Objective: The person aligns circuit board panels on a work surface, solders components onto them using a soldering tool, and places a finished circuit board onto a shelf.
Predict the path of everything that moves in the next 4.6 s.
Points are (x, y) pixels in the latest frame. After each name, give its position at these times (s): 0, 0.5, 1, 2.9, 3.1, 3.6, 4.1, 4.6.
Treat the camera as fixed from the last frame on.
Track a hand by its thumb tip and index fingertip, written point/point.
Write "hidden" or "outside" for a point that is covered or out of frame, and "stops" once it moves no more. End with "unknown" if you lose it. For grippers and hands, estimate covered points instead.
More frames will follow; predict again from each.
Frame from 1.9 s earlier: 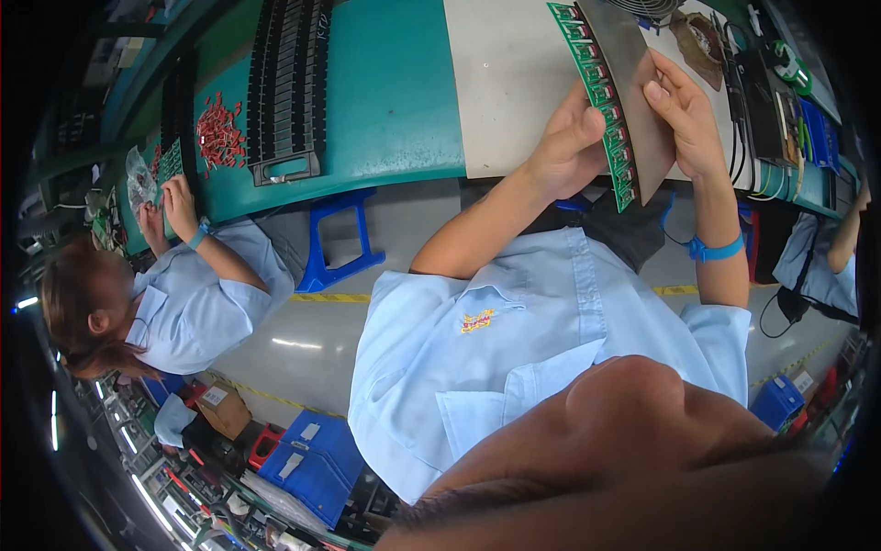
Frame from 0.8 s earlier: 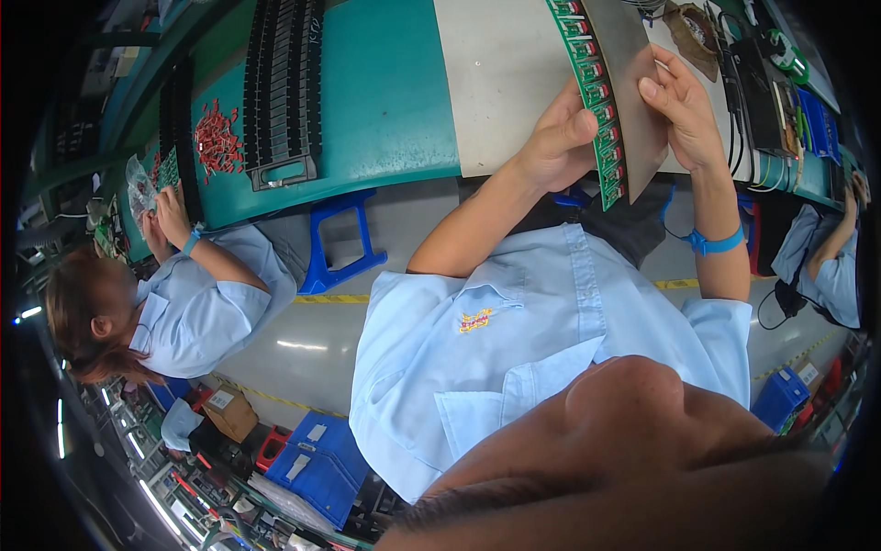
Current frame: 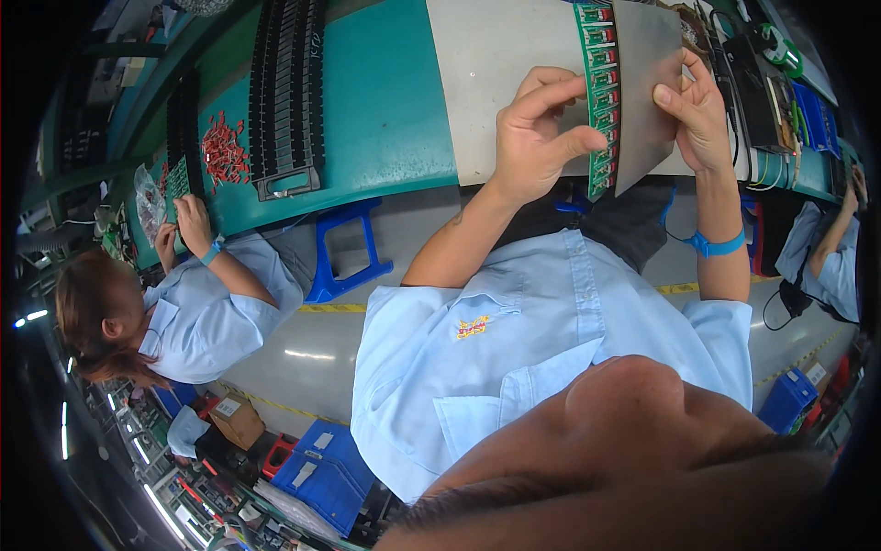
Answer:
green circuit board panel: (602, 96) (662, 70) (636, 97) (629, 73) (615, 67) stops
orange backing plate with foam strips: (647, 96) (665, 87) (642, 132) (627, 94) stops
black soldering iron with solder feeder: (725, 80) (725, 80) (725, 80) hidden hidden (758, 140) (720, 134) (707, 143)
left hand: (607, 155)/(591, 84) (578, 54)/(598, 46) (581, 53)/(586, 39) (595, 81)/(592, 30) (625, 88)/(625, 32) (630, 81)/(630, 42) (634, 85)/(630, 42) (629, 83)/(622, 45)
right hand: (653, 94)/(656, 50) (700, 108)/(727, 87) (657, 134)/(661, 126) (725, 101)/(707, 83) (738, 102)/(726, 83) (738, 153)/(753, 135) (697, 144)/(712, 121) (682, 163)/(698, 137)

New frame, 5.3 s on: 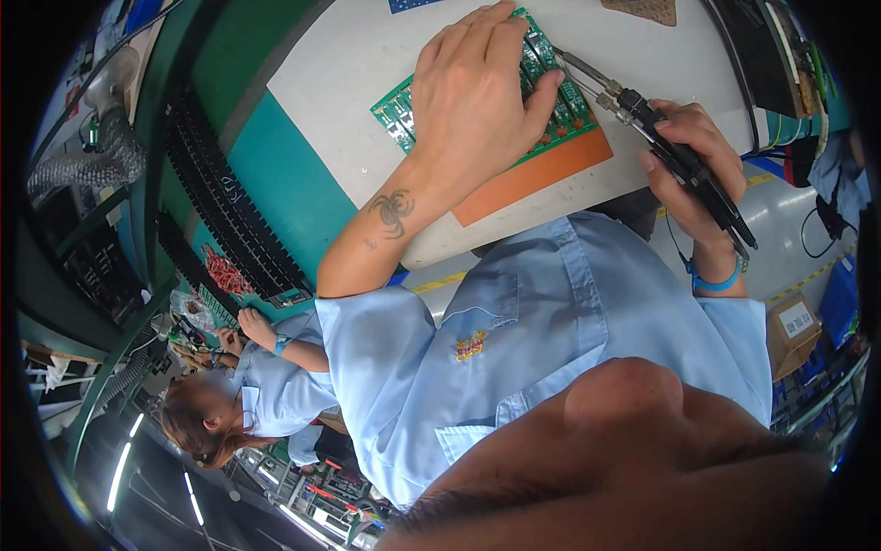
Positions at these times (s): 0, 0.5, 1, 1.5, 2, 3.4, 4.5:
black soldering iron with solder feeder: (663, 141) (658, 143) (702, 120) (675, 153) (647, 156) (651, 168) (626, 164)
right hand: (646, 161)/(651, 128) (640, 163)/(645, 130) (658, 132)/(674, 90) (659, 175)/(681, 142) (632, 172)/(636, 143) (635, 187)/(640, 158) (613, 181)/(609, 147)

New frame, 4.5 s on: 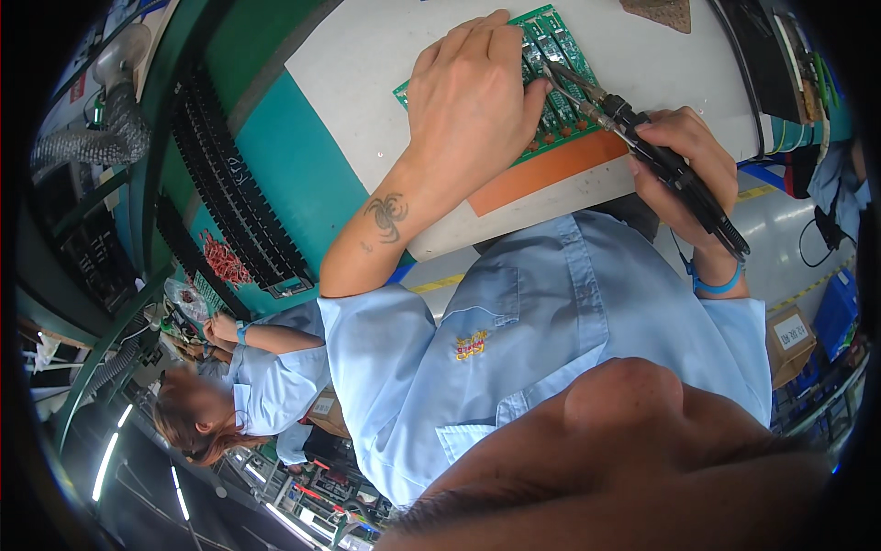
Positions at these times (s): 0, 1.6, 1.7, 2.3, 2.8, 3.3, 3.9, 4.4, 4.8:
black soldering iron with solder feeder: (650, 149) (637, 157) (638, 157) (648, 159) (638, 152) (646, 160) (648, 170) (631, 162) (628, 163)
right hand: (636, 166)/(634, 130) (625, 174)/(619, 139) (624, 173)/(618, 138) (633, 178)/(631, 142) (624, 169)/(620, 135) (632, 176)/(632, 142) (633, 184)/(630, 151) (617, 178)/(610, 143) (615, 177)/(607, 144)

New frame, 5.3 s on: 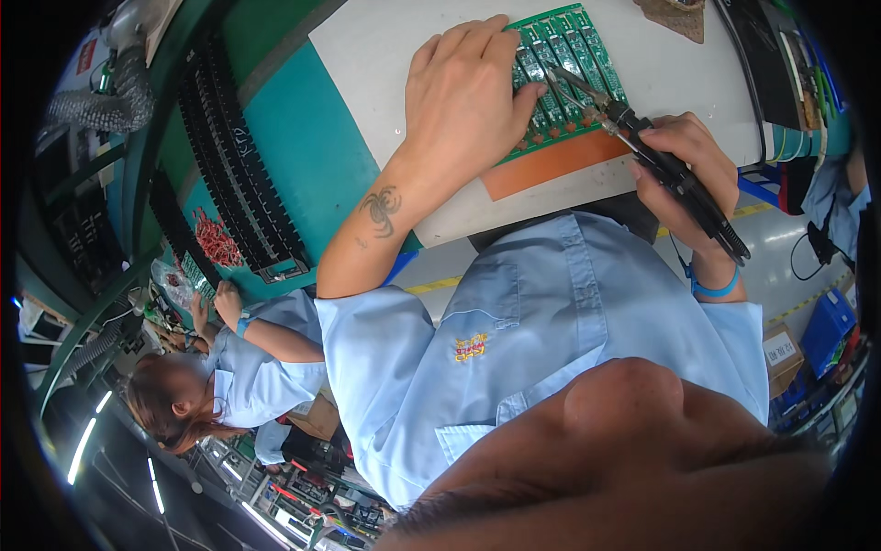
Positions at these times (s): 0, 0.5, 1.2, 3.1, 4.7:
black soldering iron with solder feeder: (654, 153) (646, 155) hidden (636, 158) (632, 160)
left hand: (532, 84)/(510, 34) (520, 87)/(500, 36) (521, 98)/(502, 50) (511, 99)/(492, 49) (225, 295)/(220, 289)

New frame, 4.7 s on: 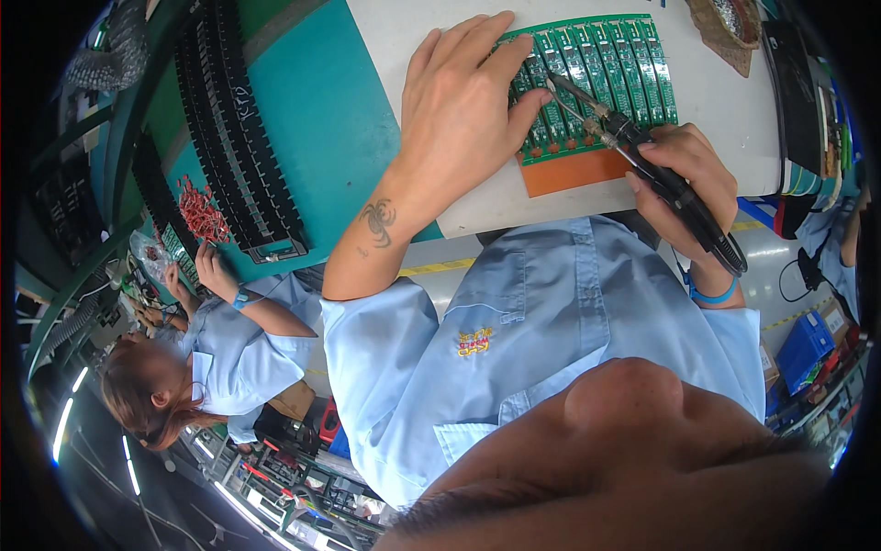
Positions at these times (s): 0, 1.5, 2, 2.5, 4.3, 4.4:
black soldering iron with solder feeder: (655, 167) (764, 129) (747, 151) (668, 190) (647, 176) (645, 179)
left hand: (219, 246)/(214, 240) (531, 93)/(521, 49) (527, 92)/(516, 48) (539, 90)/(528, 44) (531, 100)/(521, 47) (530, 101)/(522, 47)
right hand: (637, 181)/(638, 149) (737, 120)/(772, 101) (721, 142)/(751, 121) (646, 210)/(649, 180) (635, 197)/(630, 165) (632, 198)/(627, 167)

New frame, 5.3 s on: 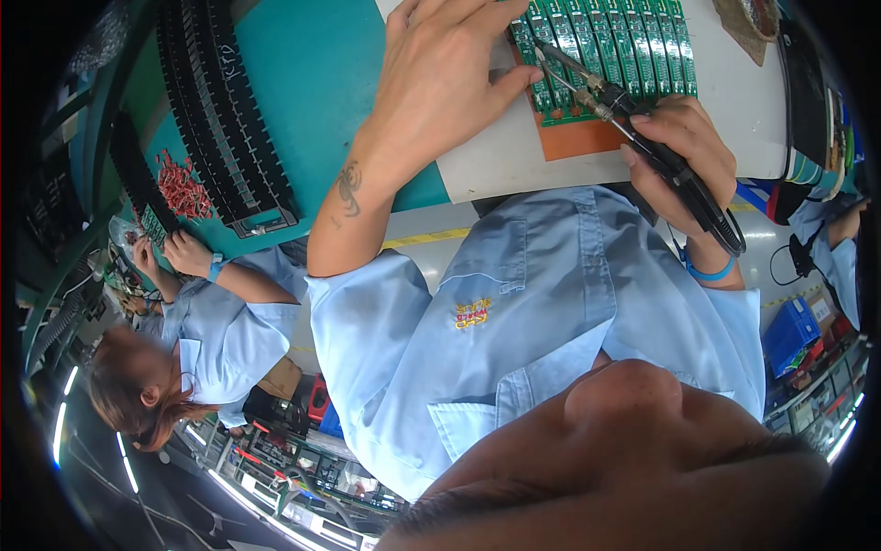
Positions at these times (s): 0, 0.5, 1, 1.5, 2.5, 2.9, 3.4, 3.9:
green circuit board panel: (597, 50) (597, 50) (597, 50) (597, 50) (571, 31) (369, 72) (436, 33) (453, 32)
black soldering iron with solder feeder: (650, 141) (648, 138) (708, 157) (763, 109) (750, 95) (754, 98) (752, 96) (704, 128)
right hand: (631, 153)/(628, 122) (631, 152)/(629, 120) (681, 164)/(705, 133) (734, 84)/(767, 76) (722, 66)/(744, 52) (729, 69)/(758, 59) (737, 69)/(757, 57) (676, 129)/(704, 100)

